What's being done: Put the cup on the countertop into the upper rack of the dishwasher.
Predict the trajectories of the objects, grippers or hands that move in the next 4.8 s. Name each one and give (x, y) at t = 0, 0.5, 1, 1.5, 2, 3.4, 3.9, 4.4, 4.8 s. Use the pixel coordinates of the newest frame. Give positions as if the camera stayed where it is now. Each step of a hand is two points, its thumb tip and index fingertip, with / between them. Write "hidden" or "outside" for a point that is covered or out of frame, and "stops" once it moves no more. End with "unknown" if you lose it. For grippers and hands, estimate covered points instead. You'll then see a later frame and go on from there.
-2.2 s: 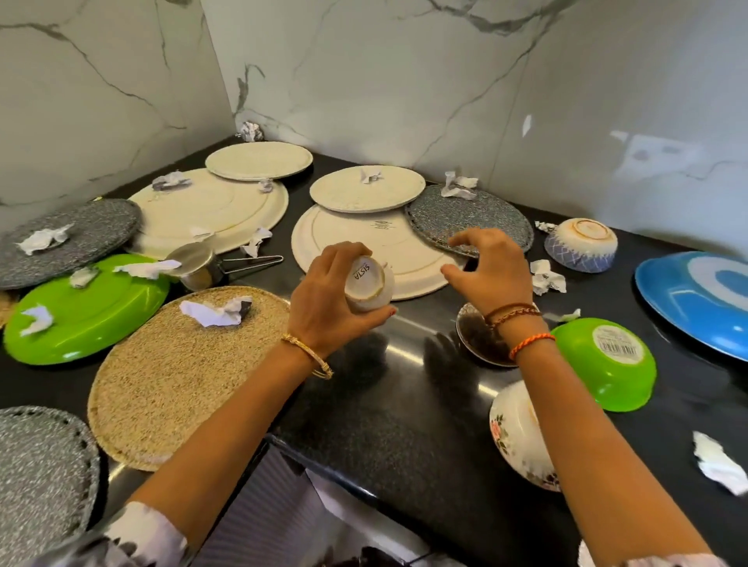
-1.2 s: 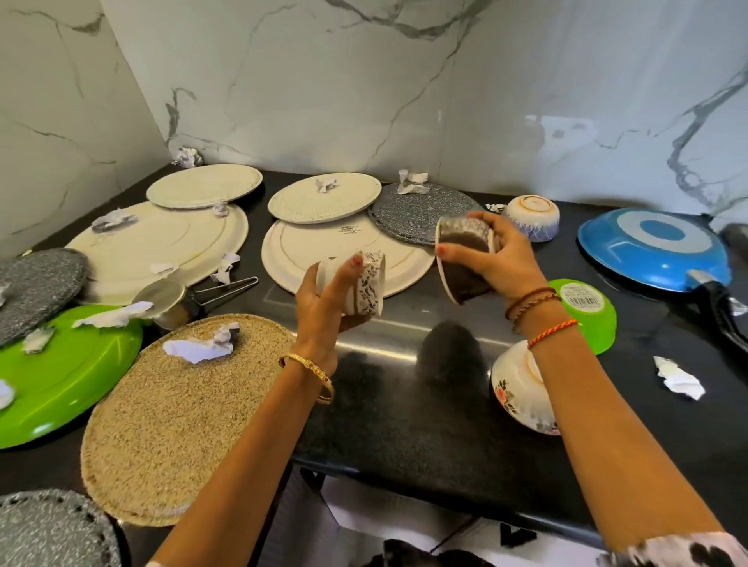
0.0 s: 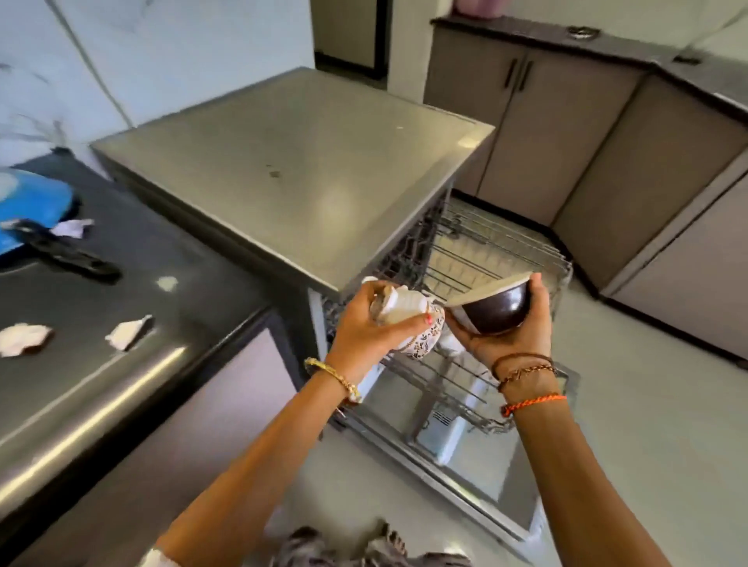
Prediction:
small white patterned cup: (411, 321) (479, 323) (491, 341) (489, 357) (489, 359) hidden hidden hidden (484, 354)
dark brown bowl: (493, 306) (557, 299) (554, 293) (560, 299) (575, 314) (398, 258) (395, 266) (392, 274) (392, 274)
left hand: (427, 323)/(401, 298) (487, 341)/(477, 304) (494, 357)/(497, 329) (491, 368)/(495, 345) (493, 369)/(492, 343) (366, 328)/(362, 334) (365, 330)/(358, 331) (363, 334)/(359, 340) (367, 337)/(355, 335)
right hand: (521, 261)/(481, 275) (580, 274)/(548, 293) (561, 285)/(541, 302) (547, 303)/(534, 330) (549, 327)/(537, 354) (356, 318)/(358, 283) unknown

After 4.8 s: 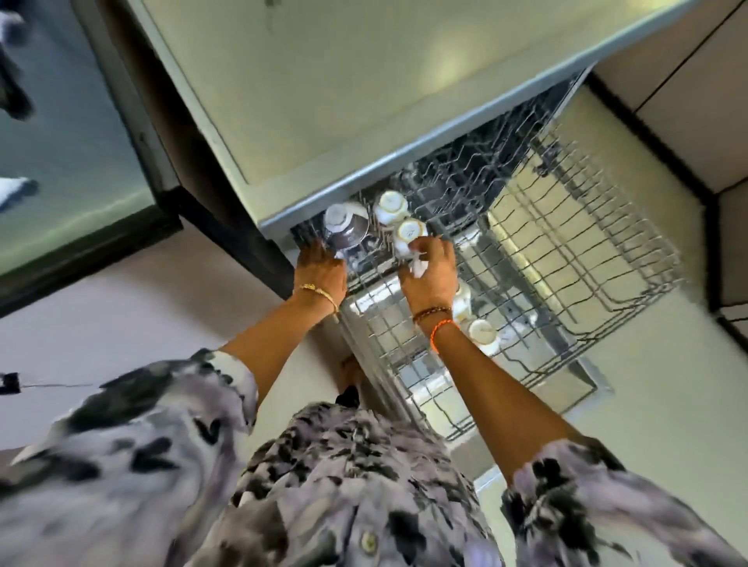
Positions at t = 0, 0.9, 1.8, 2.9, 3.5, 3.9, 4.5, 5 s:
white floral bowl: hidden outside outside outside outside (141, 346) (380, 289) (379, 249)
green plastic bowl: hidden outside outside outside outside (336, 352) (464, 357) (430, 294)
left hand: (339, 269)/(332, 259) outside outside outside outside (130, 259)/(214, 336) (407, 294)/(383, 255) (391, 274)/(383, 214)
right hand: (405, 265)/(412, 248) (116, 134)/(127, 137) outside outside outside/(35, 107) (424, 332)/(395, 274) (504, 324)/(460, 335) (432, 251)/(428, 283)

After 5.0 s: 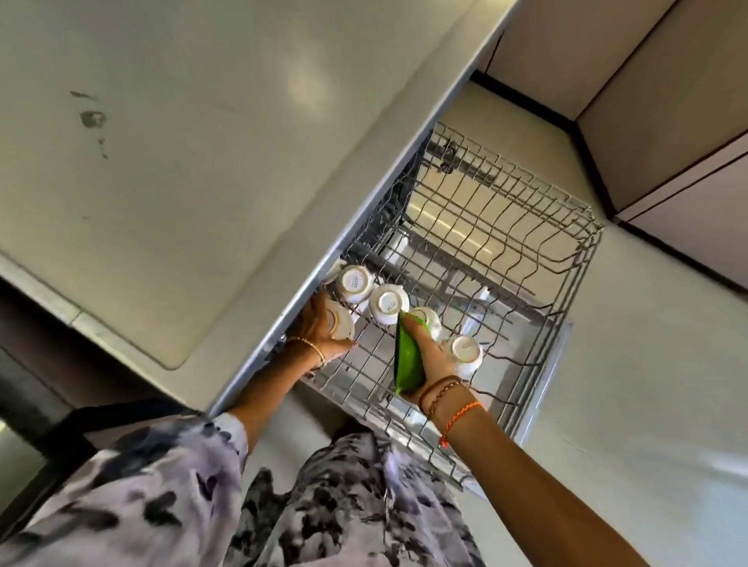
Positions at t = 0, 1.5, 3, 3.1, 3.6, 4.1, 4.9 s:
white floral bowl: (334, 321) (331, 322) (331, 321) (332, 320) (322, 324) (275, 399) outside
green plastic bowl: (409, 352) (365, 361) (375, 367) (368, 363) (373, 366) (386, 405) hidden
left hand: (358, 342)/(321, 283) (327, 330)/(329, 322) (330, 342)/(322, 296) (330, 343)/(323, 296) (343, 334)/(338, 304) (351, 344)/(364, 319) unknown
right hand: (394, 313)/(397, 332) (358, 395)/(355, 335) (400, 415)/(369, 380) (391, 413)/(364, 377) (408, 409)/(375, 375) (410, 322)/(402, 300) unknown

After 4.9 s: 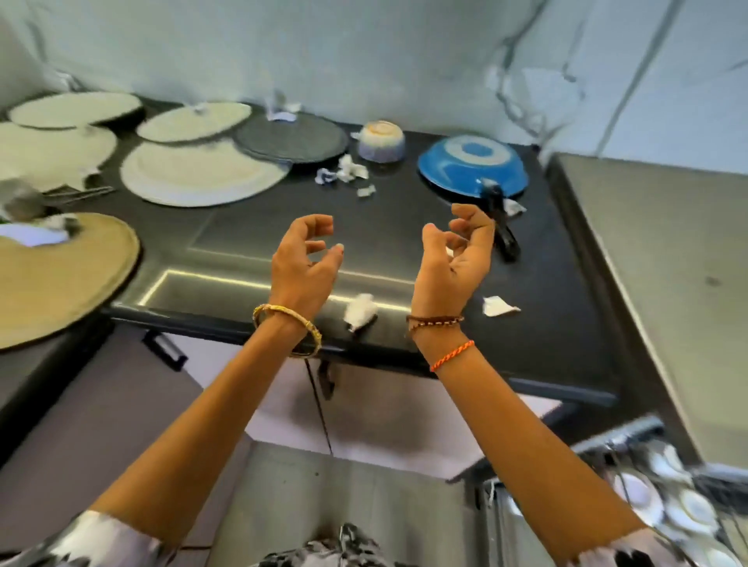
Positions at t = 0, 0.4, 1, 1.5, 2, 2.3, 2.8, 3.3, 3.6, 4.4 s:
blue and white patterned bowl: (381, 141) (381, 141) (373, 136) (378, 126) (250, 88) (123, 168) outside (57, 171) (241, 212) outside
left hand: (338, 240)/(331, 217) (237, 197)/(219, 175) (284, 170)/(277, 156) (270, 174)/(260, 156) (166, 173)/(145, 151) (15, 200)/outside outside (8, 208)/outside (221, 231)/(208, 210) (674, 517)/(703, 517)
right hand: (430, 230)/(451, 212) (308, 168)/(325, 153) (351, 141)/(383, 115) (353, 133)/(390, 107) (213, 93)/(265, 70) (100, 142)/(117, 157) outside/(3, 214) (20, 206)/(70, 122) (212, 243)/(216, 170) outside

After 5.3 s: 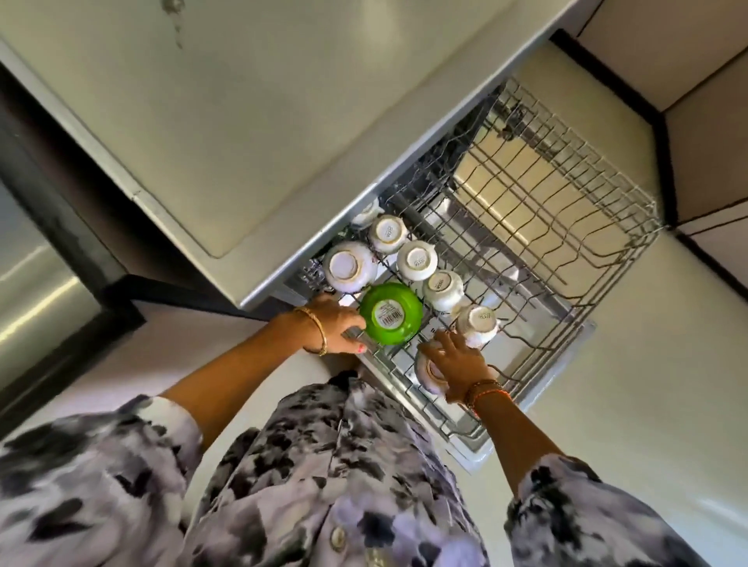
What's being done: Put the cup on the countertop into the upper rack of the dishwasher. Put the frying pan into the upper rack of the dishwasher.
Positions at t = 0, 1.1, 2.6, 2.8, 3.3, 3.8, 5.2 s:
blue frying pan: outside outside outside outside outside outside (560, 278)
left hand: (368, 345)/(365, 321) (367, 347)/(372, 342) outside outside outside outside (493, 263)/(511, 276)
right hand: (446, 392)/(420, 337) (443, 384)/(427, 363) outside outside outside outside (595, 355)/(613, 331)

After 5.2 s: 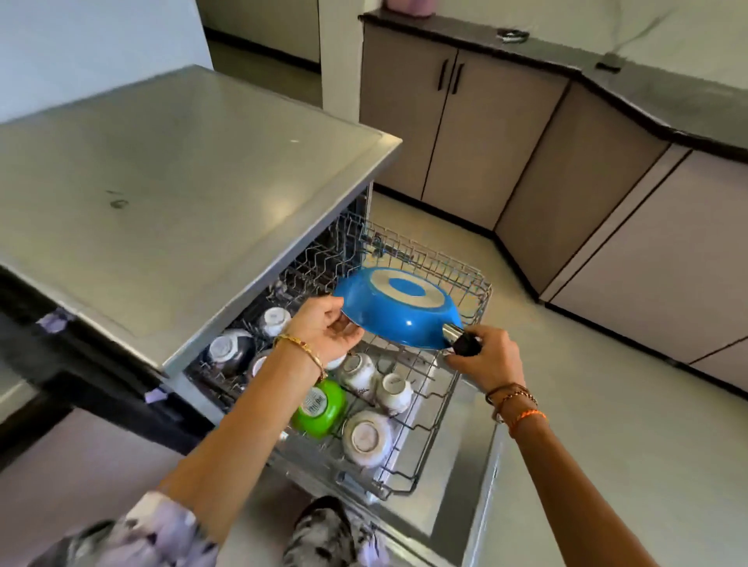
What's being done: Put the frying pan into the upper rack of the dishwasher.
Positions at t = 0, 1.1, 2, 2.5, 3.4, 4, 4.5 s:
blue frying pan: (400, 306) (358, 266) (357, 279) stops
wire upper dishwasher rack: (356, 345) (356, 345) (356, 345) (344, 336) (347, 327) (319, 315) (311, 314)
left hand: (350, 302)/(358, 304) (335, 272)/(340, 271) (406, 360)/(392, 358) (424, 490)/(407, 467) (412, 455)/(395, 448) (338, 397)/(325, 399) (305, 366)/(302, 367)
right hand: (447, 355)/(453, 337) (395, 292)/(396, 276) (452, 355)/(461, 338) (448, 412)/(440, 411) (432, 406)/(429, 405) (360, 363)/(356, 360) (333, 346)/(324, 338)

